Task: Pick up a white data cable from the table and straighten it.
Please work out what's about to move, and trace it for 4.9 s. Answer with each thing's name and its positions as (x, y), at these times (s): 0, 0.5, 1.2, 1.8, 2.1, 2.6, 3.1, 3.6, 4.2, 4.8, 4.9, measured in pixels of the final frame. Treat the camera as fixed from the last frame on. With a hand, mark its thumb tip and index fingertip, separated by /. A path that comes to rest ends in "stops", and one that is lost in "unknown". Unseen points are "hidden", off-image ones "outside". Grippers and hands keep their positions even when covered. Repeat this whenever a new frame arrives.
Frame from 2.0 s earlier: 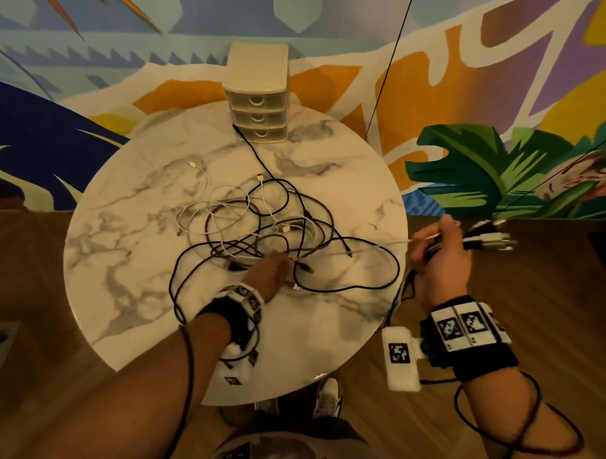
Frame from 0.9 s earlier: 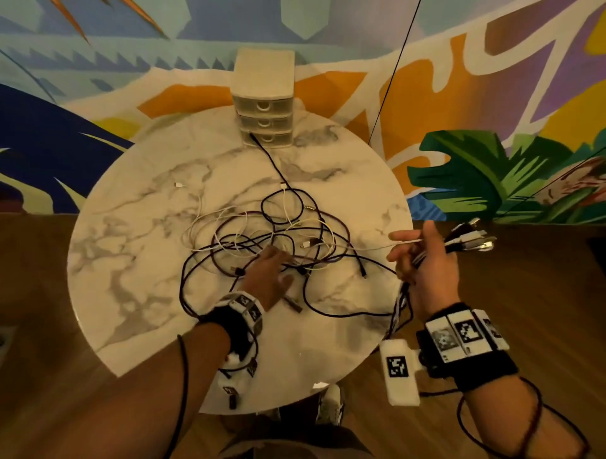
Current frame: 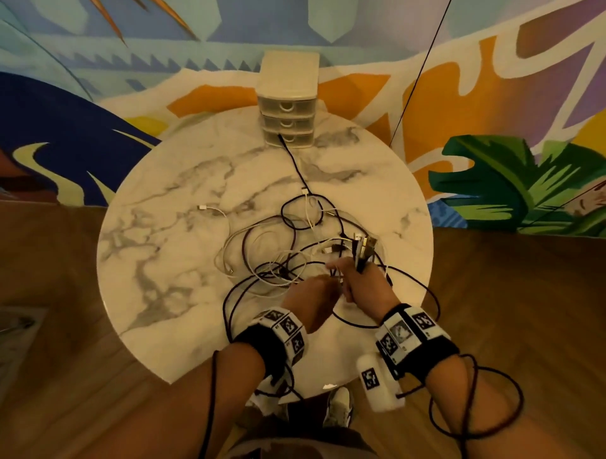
bundle of mixed data cables: (362, 256) (426, 245) (348, 259) (389, 261) (386, 266) (388, 267) (388, 270) (387, 271) (393, 270) (380, 274) (379, 274)
white data cable: (303, 265) (331, 255) (316, 256) (318, 264) (318, 266) (315, 261) (315, 265) (308, 270) (280, 274) (297, 240) (298, 239)
tangle of black and white cables: (298, 254) (294, 249) (293, 248) (305, 251) (304, 254) (310, 253) (307, 254) stops
left hand: (333, 290)/(336, 297) (302, 266)/(299, 269) (317, 285)/(326, 270) (270, 271)/(278, 261) (288, 287)/(292, 279) (249, 222)/(244, 216) (288, 292)/(280, 285) (280, 316)/(278, 297) (198, 208)/(205, 225) (236, 184)/(250, 198) (239, 180)/(251, 193)
right hand: (340, 258)/(325, 267) (401, 235)/(379, 251) (325, 258)/(324, 290) (365, 259)/(345, 280) (362, 262)/(343, 282) (366, 265)/(348, 286) (364, 269)/(346, 288) (363, 267)/(347, 287) (369, 266)/(353, 285) (358, 272)/(343, 291) (356, 272)/(341, 292)

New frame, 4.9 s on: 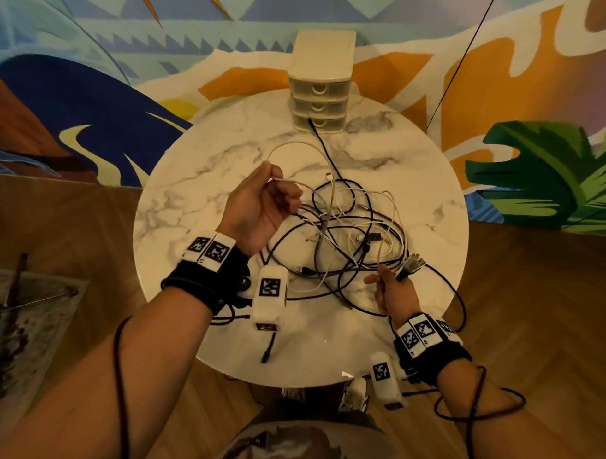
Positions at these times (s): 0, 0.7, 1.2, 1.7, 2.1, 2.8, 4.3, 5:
bundle of mixed data cables: (408, 268) (419, 268) (500, 254) (493, 243) (546, 261) (367, 253) (510, 235) (384, 244)
white data cable: (327, 227) (348, 250) (404, 244) (410, 242) (414, 215) (335, 251) (396, 237) (371, 231)
tangle of black and white cables: (333, 242) (333, 242) (329, 233) (328, 230) (321, 239) (320, 234) (317, 241) (314, 233)
left hand: (270, 165)/(282, 179) (233, 232)/(229, 203) (315, 245)/(311, 241) (347, 257)/(347, 263) (316, 232)/(311, 232) (333, 256)/(336, 258) (326, 239)/(327, 240) (358, 247)/(352, 250)
right hand: (384, 264)/(367, 283) (394, 264)/(378, 281) (457, 243)/(452, 263) (451, 231)/(453, 266) (528, 230)/(492, 250) (348, 249)/(340, 256) (481, 212)/(457, 229) (360, 238)/(353, 258)

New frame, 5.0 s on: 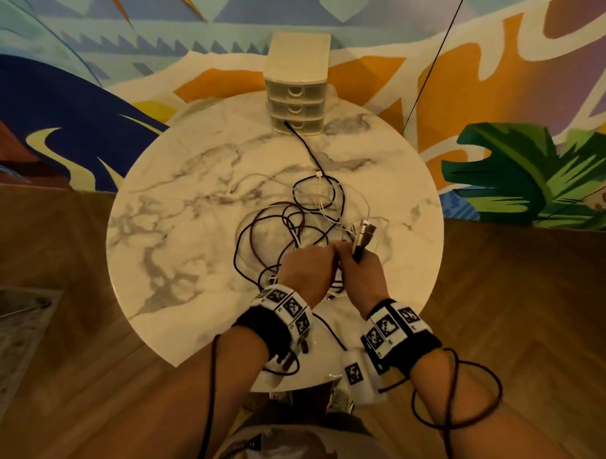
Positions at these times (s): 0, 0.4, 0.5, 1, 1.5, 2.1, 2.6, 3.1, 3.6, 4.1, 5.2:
bundle of mixed data cables: (361, 244) (441, 223) (443, 226) (467, 233) (541, 265) outside outside outside outside outside (585, 312)
white data cable: (348, 232) (377, 229) (375, 234) (394, 219) (502, 201) (524, 331) (539, 356) (497, 348) (545, 387) hidden hidden
left hand: (336, 248)/(331, 251) (281, 248)/(276, 238) (285, 257)/(280, 242) (282, 214)/(283, 217) (489, 310)/(509, 259) (596, 192)/(599, 217) (520, 266)/(516, 282) (456, 292)/(456, 295) outside outside outside/(601, 322)
right hand: (337, 239)/(331, 259) (410, 219)/(391, 227) (411, 220)/(392, 230) (437, 222)/(424, 236) (508, 247)/(486, 260) outside outside outside outside (529, 343)/(544, 366) unknown

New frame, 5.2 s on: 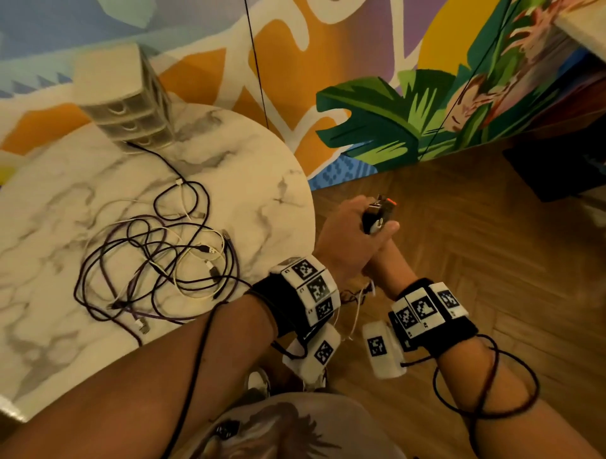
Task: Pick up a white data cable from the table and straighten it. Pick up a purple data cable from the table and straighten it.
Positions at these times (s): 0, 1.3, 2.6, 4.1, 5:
bundle of mixed data cables: (375, 218) (302, 301) (266, 263) (232, 202) (205, 211)
purple data cable: (133, 270) (133, 270) (135, 289) (155, 242) (157, 200)
left hand: (397, 223)/(387, 221) (326, 234)/(324, 210) (233, 295)/(235, 290) (103, 260)/(106, 269) (98, 206)/(108, 201)

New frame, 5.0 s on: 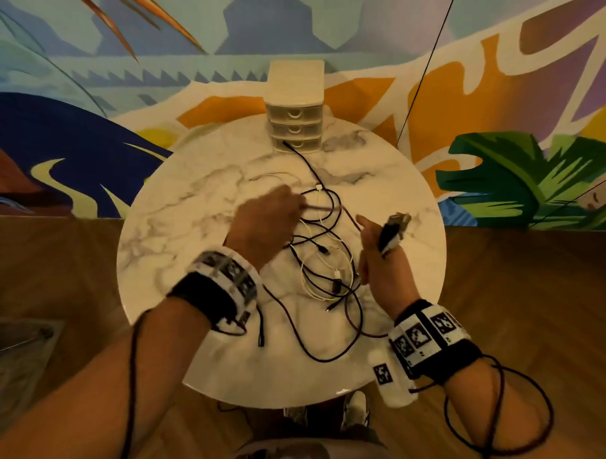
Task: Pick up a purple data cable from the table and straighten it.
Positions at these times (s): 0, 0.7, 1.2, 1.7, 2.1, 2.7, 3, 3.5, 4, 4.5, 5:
bundle of mixed data cables: (390, 236) (418, 248) (409, 237) (403, 246) (511, 243) (506, 263) (561, 256) outside outside outside outside
white data cable: hidden hidden hidden hidden hidden hidden (478, 346) (501, 345) (516, 357) (552, 385) (537, 378)
purple data cable: (343, 210) (360, 247) (381, 278) (396, 331) (417, 282) (452, 303) (489, 311) (496, 183) (566, 293) outside outside
left hand: (303, 203)/(304, 199) (279, 232)/(274, 242) (352, 250)/(347, 251) (393, 236)/(396, 239) (404, 308)/(417, 280) (449, 230)/(430, 231) (509, 247)/(518, 237) (435, 215)/(425, 239) (512, 257)/(510, 269) (603, 328)/(600, 338) outside
right hand: (366, 229)/(351, 229) (398, 246)/(395, 272) (380, 243)/(361, 248) (369, 253)/(361, 266) (466, 224)/(436, 249) (480, 250)/(460, 280) (532, 238)/(507, 259) (593, 256)/(563, 263) outside outside outside

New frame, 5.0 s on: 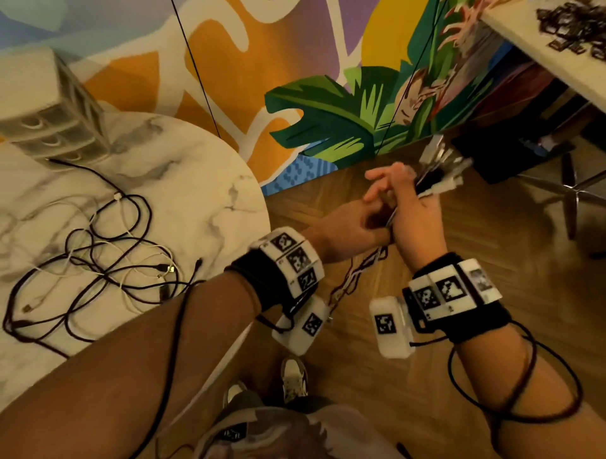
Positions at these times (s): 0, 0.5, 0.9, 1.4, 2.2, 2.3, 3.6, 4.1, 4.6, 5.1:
bundle of mixed data cables: (426, 182) (367, 146) (368, 101) (374, 200) (340, 92) (342, 117) (318, 162) (352, 168) (361, 167) (346, 174)
white data cable: (314, 299) (308, 299) (304, 298) (354, 371) hidden hidden hidden hidden hidden hidden
left hand: (394, 233)/(400, 215) (382, 163)/(361, 183) (388, 97)/(363, 107) (396, 211)/(358, 227) (346, 88)/(339, 81) (348, 119)/(339, 119) (323, 131)/(312, 151) (358, 150)/(357, 161) (375, 167)/(373, 180) (361, 174)/(353, 190)
right hand: (396, 166)/(370, 186) (320, 232)/(328, 243) (358, 277)/(366, 295) (353, 219)/(351, 219) (365, 274)/(373, 290) (362, 261)/(369, 277) (358, 210)/(366, 233) (380, 290)/(387, 296) (316, 246)/(315, 234) (314, 216)/(312, 220)

